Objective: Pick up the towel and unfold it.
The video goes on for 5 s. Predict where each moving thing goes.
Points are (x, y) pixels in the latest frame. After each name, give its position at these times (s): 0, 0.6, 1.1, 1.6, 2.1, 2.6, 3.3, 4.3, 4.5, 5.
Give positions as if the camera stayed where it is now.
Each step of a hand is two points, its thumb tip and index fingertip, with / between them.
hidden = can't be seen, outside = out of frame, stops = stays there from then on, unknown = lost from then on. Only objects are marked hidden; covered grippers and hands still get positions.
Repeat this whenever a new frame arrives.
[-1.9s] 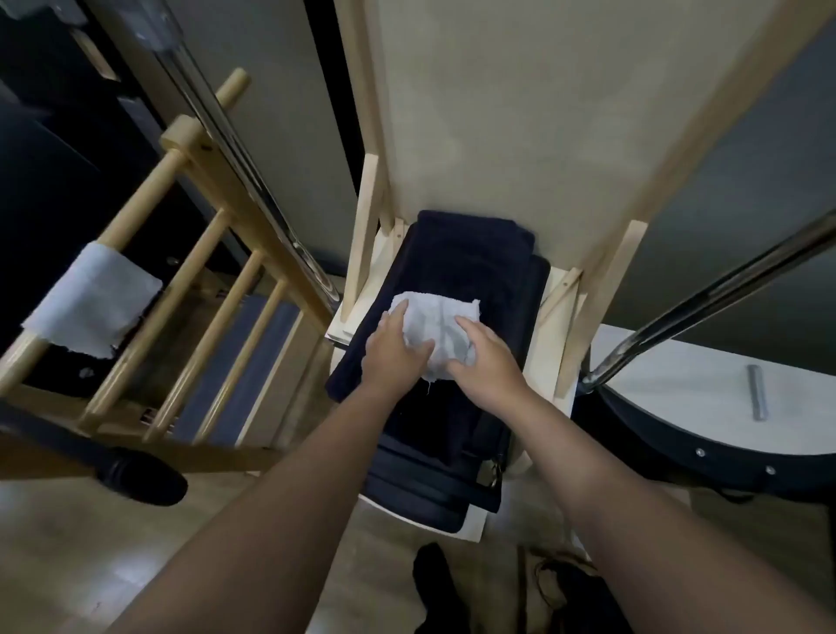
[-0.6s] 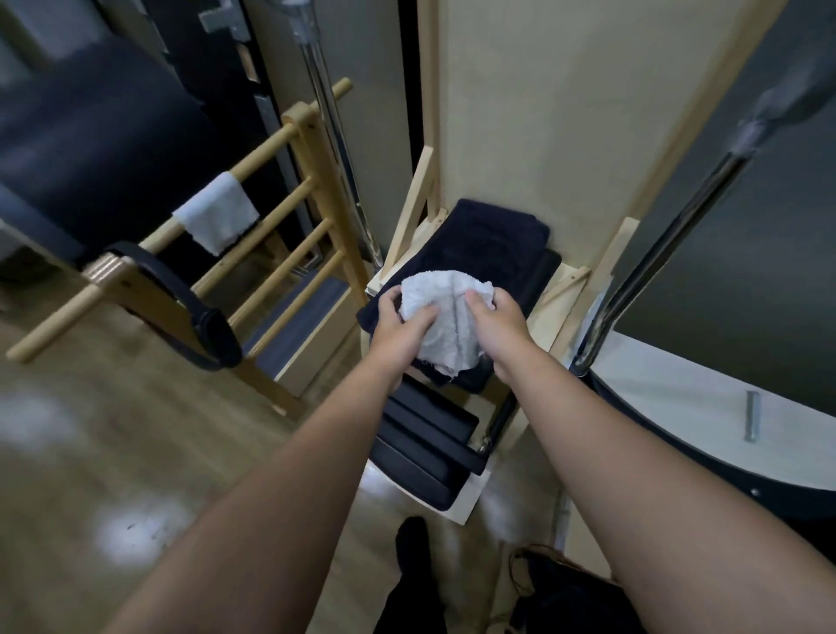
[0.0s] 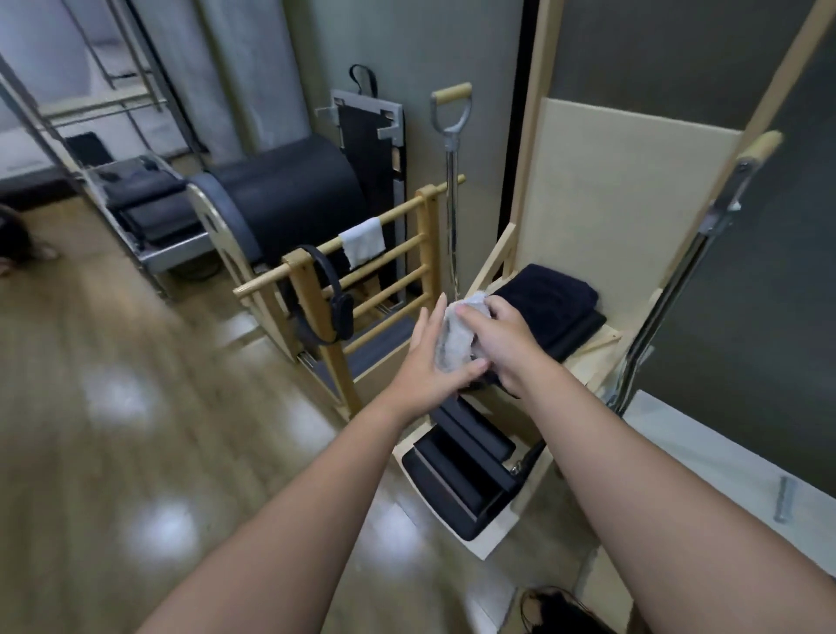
small white towel: (460, 332) (299, 550) outside hidden hidden outside outside outside outside outside
left hand: (485, 358)/(445, 295) (268, 589)/(280, 507) outside unknown
right hand: (453, 310)/(454, 311) (268, 503)/(292, 517) outside unknown

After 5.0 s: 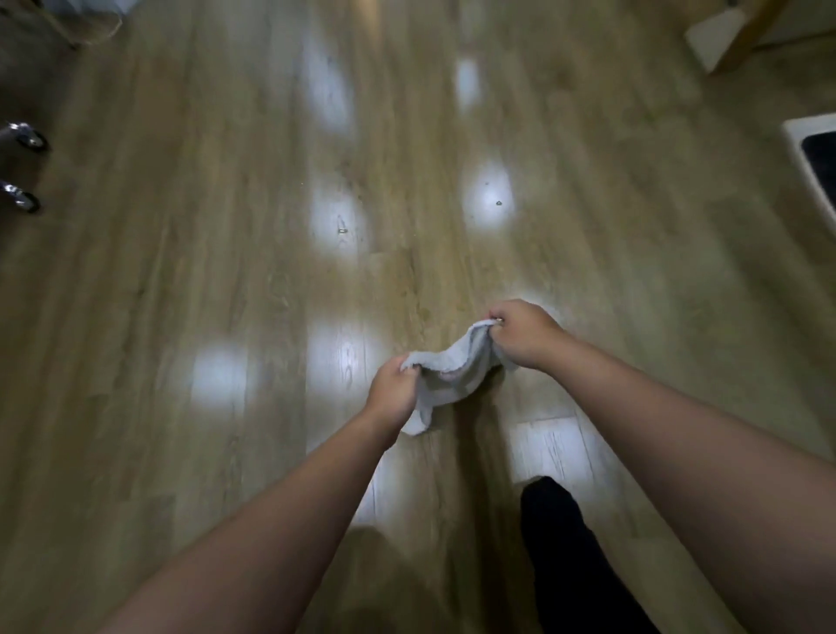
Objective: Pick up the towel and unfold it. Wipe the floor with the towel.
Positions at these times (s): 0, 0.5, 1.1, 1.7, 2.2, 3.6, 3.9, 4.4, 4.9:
small white towel: (452, 369) (459, 371) (458, 362) (474, 273) (486, 330) (426, 348) (440, 346) (518, 341) (553, 330)
left hand: (413, 369)/(434, 364) (437, 376)/(441, 358) (458, 392)/(446, 360) (477, 291)/(468, 266) (491, 361)/(473, 337) (436, 379)/(413, 355) (447, 383)/(430, 354) (535, 378)/(516, 344) (568, 353)/(544, 322)
right hand: (499, 326)/(490, 336) (498, 356)/(486, 334) (464, 388)/(462, 354) (487, 285)/(481, 260) (496, 356)/(486, 330) (429, 374)/(428, 343) (435, 374)/(441, 340) (518, 373)/(531, 337) (549, 350)/(557, 319)

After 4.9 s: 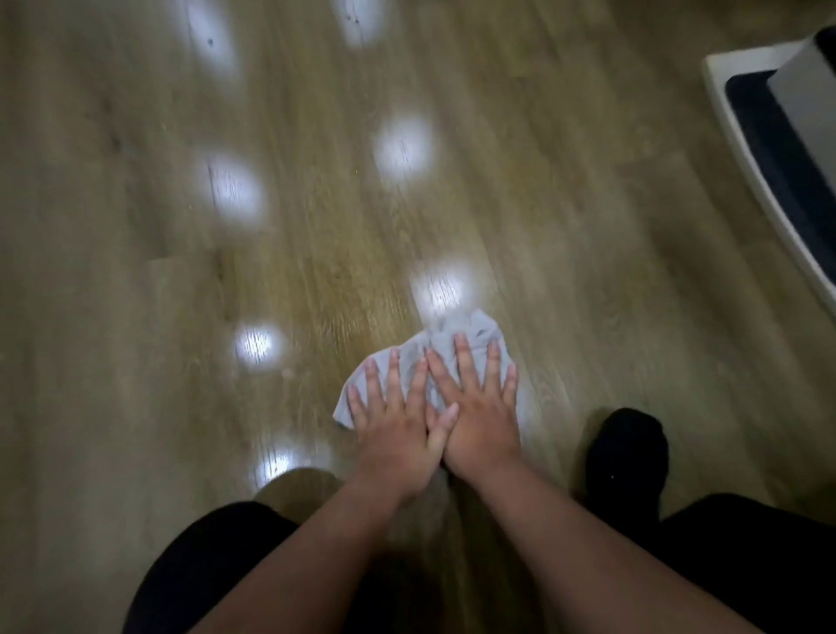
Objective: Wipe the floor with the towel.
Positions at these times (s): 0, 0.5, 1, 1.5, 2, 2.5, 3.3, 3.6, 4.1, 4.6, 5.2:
small white towel: (430, 369) (446, 226) (437, 314) (303, 250) (354, 321) (317, 202) (245, 350) (170, 307) (195, 407) (56, 349) (39, 489)
left hand: (449, 408)/(418, 357) (475, 248)/(448, 221) (448, 351)/(419, 311) (327, 269)/(302, 243) (363, 353)/(340, 317) (348, 207)/(322, 187) (261, 388)/(225, 357) (193, 323)/(160, 311) (199, 448)/(163, 437) (76, 356)/(51, 346) (31, 521)/(5, 513)
right hand: (426, 399)/(437, 349) (452, 257)/(464, 215) (437, 357)/(444, 302) (315, 285)/(314, 239) (358, 363)/(363, 304) (330, 218)/(334, 179) (245, 395)/(238, 343) (191, 339)/(171, 292) (216, 449)/(195, 405) (83, 381)/(66, 328) (68, 511)/(35, 470)

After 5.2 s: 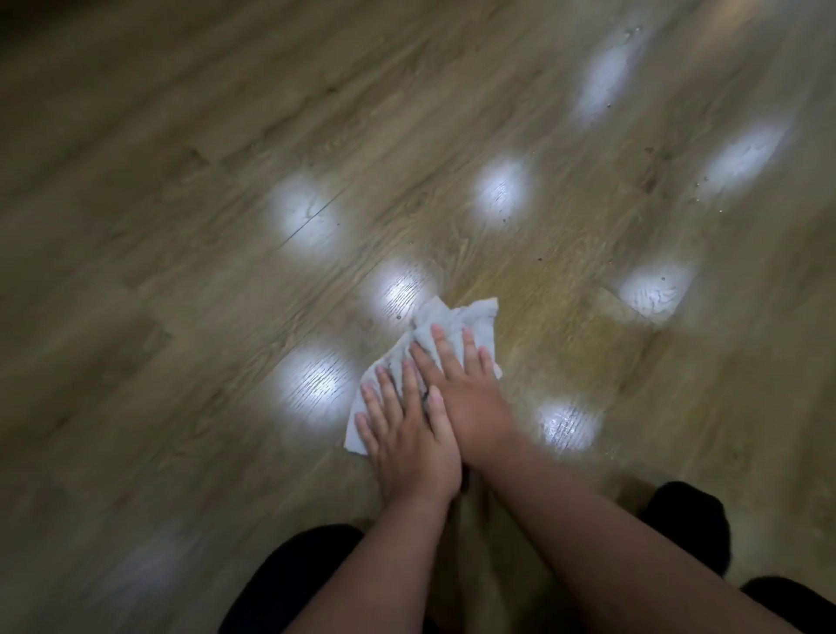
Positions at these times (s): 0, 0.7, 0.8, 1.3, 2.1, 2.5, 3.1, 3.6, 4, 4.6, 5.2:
small white towel: (426, 366) (439, 340) (402, 337) (356, 209) (315, 183) (396, 183) (264, 170) (336, 162) (193, 154) (291, 92) (352, 167)
left hand: (427, 395)/(400, 359) (437, 376)/(413, 336) (399, 365)/(372, 330) (373, 213)/(349, 197) (331, 175)/(299, 170) (416, 195)/(386, 175) (280, 148)/(244, 156) (358, 166)/(323, 155) (212, 146)/(179, 154) (317, 85)/(287, 85) (377, 161)/(334, 157)
right hand: (415, 393)/(420, 342) (429, 372)/(441, 323) (394, 366)/(399, 317) (363, 235)/(367, 190) (321, 205)/(314, 159) (402, 227)/(404, 184) (269, 200)/(257, 150) (347, 202)/(341, 157) (204, 188)/(185, 143) (294, 133)/(294, 80) (352, 202)/(349, 156)

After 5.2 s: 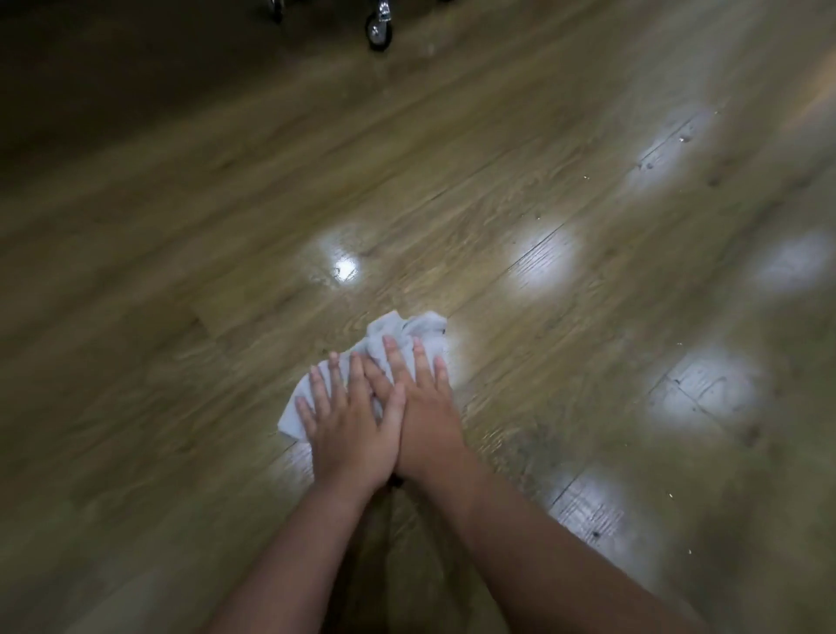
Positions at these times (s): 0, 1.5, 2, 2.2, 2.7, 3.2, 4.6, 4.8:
small white towel: (367, 370) (698, 559) (728, 434) (796, 487) (770, 597) outside outside outside
left hand: (397, 382)/(349, 350) (743, 625)/(681, 532) (785, 470)/(709, 403) outside/(793, 464) outside/(766, 560) outside outside outside
right hand: (362, 411)/(367, 350) (647, 598)/(697, 546) (703, 468)/(742, 416) (764, 521)/(818, 479) (728, 627)/(791, 578) outside outside outside

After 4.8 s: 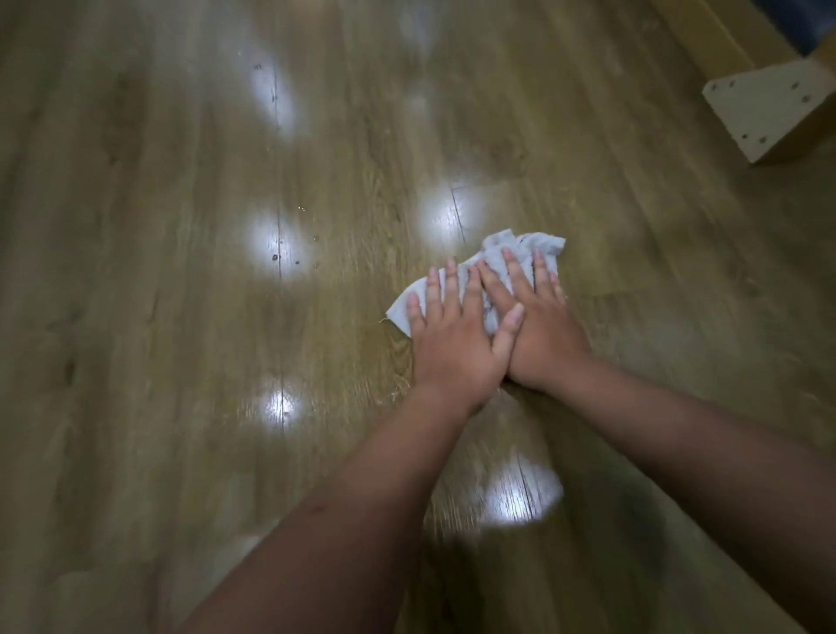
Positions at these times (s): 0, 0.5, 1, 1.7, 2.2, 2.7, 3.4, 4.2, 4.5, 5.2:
small white towel: (477, 282) (399, 293) (441, 272) (359, 256) (399, 340) (430, 226) (279, 319) (299, 343) (186, 361) (211, 375)
left hand: (509, 310)/(467, 269) (420, 301)/(372, 278) (446, 295)/(426, 259) (373, 279)/(347, 249) (413, 375)/(384, 327) (437, 248)/(414, 208) (285, 362)/(255, 320) (319, 387)/(279, 337) (196, 390)/(151, 350) (224, 415)/(186, 375)
right hand: (468, 325)/(481, 265) (400, 324)/(392, 270) (429, 311)/(445, 256) (364, 291)/(366, 236) (404, 379)/(405, 315) (430, 250)/(437, 197) (280, 364)/(275, 311) (304, 390)/(296, 331) (192, 393)/(185, 338) (228, 415)/(214, 355)

